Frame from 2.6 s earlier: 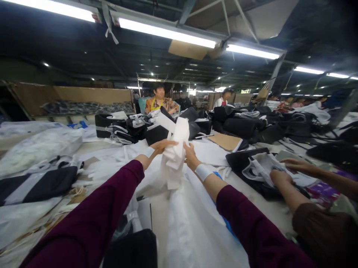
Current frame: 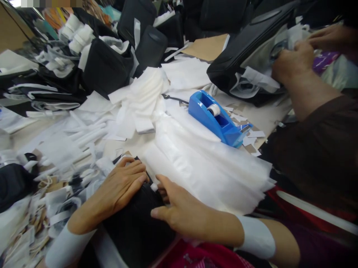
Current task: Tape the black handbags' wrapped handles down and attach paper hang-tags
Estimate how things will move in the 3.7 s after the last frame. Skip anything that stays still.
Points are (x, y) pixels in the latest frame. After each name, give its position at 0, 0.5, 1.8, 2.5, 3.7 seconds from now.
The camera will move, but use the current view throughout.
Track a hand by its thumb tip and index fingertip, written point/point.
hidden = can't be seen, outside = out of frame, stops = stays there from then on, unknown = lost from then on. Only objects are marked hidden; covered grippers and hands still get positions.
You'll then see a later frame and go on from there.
single white foam strip: (157, 168) (156, 183) (162, 206) (170, 202) (148, 187)
left hand: (144, 178)/(147, 186) (138, 183)/(139, 194) (128, 182)/(127, 196) (147, 183)/(157, 179) (137, 178)/(152, 180)
right hand: (151, 216)/(149, 186) (154, 176)/(148, 158) (140, 188)/(132, 171) (199, 206)/(169, 204) (153, 201)/(155, 200)

